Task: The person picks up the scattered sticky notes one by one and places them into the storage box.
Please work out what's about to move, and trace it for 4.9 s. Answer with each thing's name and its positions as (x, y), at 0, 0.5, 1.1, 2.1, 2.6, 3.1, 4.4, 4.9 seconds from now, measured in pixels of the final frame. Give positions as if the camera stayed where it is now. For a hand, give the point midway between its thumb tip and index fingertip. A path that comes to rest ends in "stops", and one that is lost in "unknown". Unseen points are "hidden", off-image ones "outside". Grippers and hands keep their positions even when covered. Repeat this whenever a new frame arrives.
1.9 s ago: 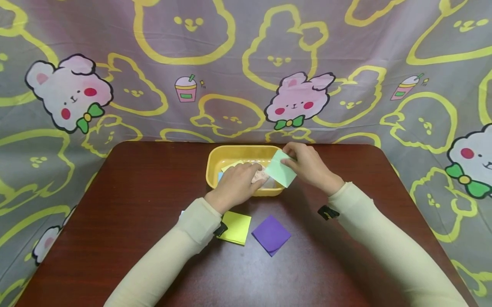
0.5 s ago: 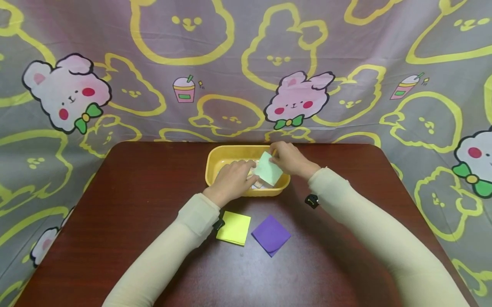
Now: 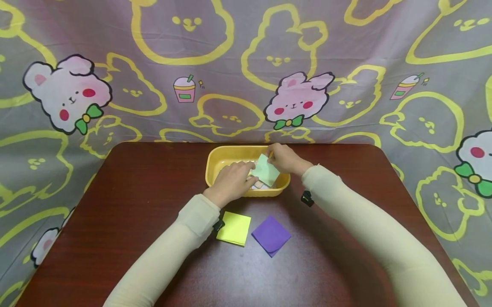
left hand: (256, 173) (255, 173) (255, 173) (254, 171) (252, 172) (250, 174) (242, 181) (238, 184)
right hand: (268, 160) (263, 157) (260, 156) (260, 156) (257, 159) (255, 164) (251, 178) (251, 182)

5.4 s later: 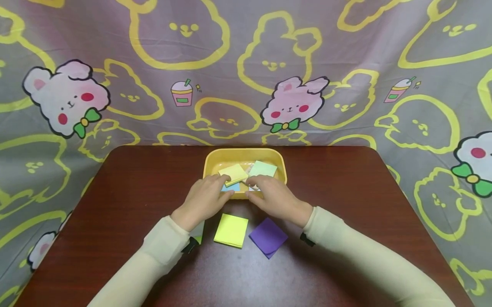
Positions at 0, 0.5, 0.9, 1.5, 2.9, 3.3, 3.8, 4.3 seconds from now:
left hand: (231, 186) (224, 188) (219, 189) (217, 190) (203, 200) (201, 209) (199, 219) (197, 225)
right hand: (245, 189) (242, 194) (239, 197) (237, 203) (228, 212) (225, 213) stops

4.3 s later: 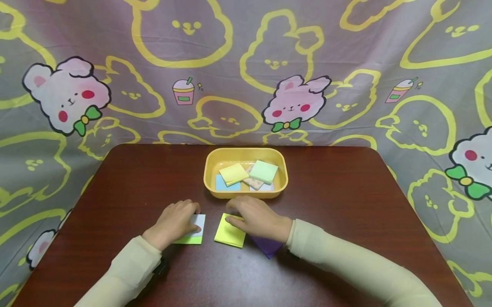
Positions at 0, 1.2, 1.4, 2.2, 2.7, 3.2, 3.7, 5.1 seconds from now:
pale blue and lime green sticky note pad: (190, 229) (189, 230) (189, 231) (188, 228) (188, 226) (188, 224) (188, 223) (191, 213)
left hand: (198, 224) (198, 225) (197, 226) (195, 217) (194, 216) (194, 216) (194, 214) (197, 205)
right hand: (225, 214) (224, 215) (224, 215) (222, 213) (221, 211) (219, 207) (219, 202) (219, 192)

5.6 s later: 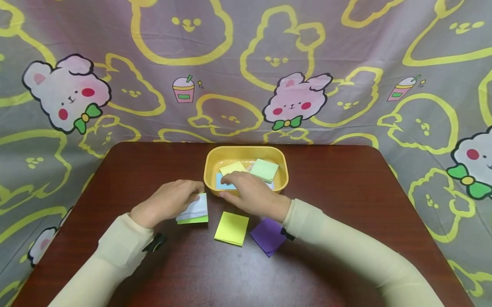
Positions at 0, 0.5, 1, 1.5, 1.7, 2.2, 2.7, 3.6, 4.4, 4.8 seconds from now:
pale blue and lime green sticky note pad: (192, 208) (195, 204) (197, 199) (198, 194) (200, 192) (204, 184) (210, 177) (221, 169) (227, 169) (228, 171)
left hand: (198, 199) (201, 195) (203, 190) (204, 185) (205, 183) (210, 173) (215, 166) (227, 157) (233, 158) (234, 162)

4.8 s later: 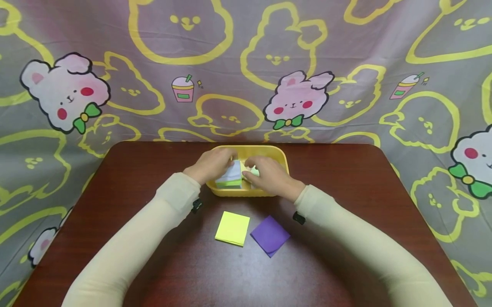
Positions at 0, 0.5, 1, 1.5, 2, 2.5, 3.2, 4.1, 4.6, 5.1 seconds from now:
left hand: (234, 162) (234, 164) (235, 166) (236, 168) (239, 169) (238, 170) (236, 170) (237, 174) (239, 180) (243, 185)
right hand: (243, 170) (244, 170) (246, 171) (247, 171) (248, 171) (248, 172) (249, 171) (252, 177) (253, 186) (258, 195)

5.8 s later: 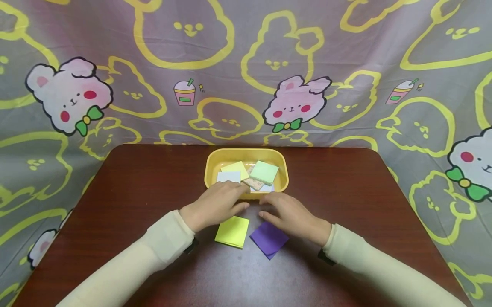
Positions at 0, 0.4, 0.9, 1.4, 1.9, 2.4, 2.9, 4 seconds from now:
left hand: (249, 199) (253, 207) (255, 215) stops
right hand: (259, 210) (260, 218) (260, 227) (261, 235) (263, 237) (265, 239) (265, 227) (268, 218)

